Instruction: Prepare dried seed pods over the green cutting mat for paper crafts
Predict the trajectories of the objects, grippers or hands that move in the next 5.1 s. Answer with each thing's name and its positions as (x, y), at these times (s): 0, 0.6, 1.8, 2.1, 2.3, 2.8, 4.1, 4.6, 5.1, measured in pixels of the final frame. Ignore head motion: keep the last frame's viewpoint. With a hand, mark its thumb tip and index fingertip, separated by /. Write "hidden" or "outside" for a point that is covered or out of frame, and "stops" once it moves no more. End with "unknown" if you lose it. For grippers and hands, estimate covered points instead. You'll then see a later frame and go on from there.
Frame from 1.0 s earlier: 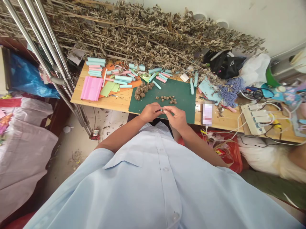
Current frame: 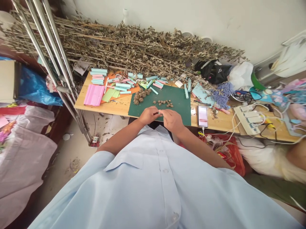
small brown dried seed pod: (160, 104) (160, 105) (160, 113) stops
right hand: (165, 116)/(158, 112) (160, 107)/(160, 105) (162, 114)/(160, 114) (163, 113)/(160, 113) stops

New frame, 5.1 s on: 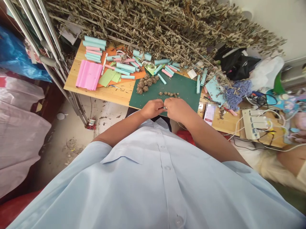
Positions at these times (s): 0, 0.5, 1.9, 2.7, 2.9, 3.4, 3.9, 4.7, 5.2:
right hand: (169, 109)/(165, 108) (170, 107)/(166, 106) (164, 110)/(166, 108) (167, 109)/(166, 102) (168, 109)/(167, 101) (168, 109)/(165, 102) (170, 109)/(169, 103) (167, 109)/(164, 105) (168, 106)/(165, 104)

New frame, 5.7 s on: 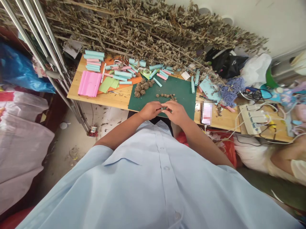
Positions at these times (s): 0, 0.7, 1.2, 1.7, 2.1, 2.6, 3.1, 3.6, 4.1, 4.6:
small brown dried seed pod: (171, 100) (171, 100) (171, 100) (171, 100) (171, 100) (171, 100) (171, 99) (168, 105) (167, 107) (166, 106)
right hand: (163, 110)/(160, 106) (163, 109)/(162, 110) (168, 107)/(166, 102) (166, 110)/(162, 107) (167, 108)/(163, 104) (174, 104)/(174, 102) (171, 101)/(169, 100) (169, 106)/(167, 106) (167, 107)/(165, 106) (167, 106)/(164, 106)

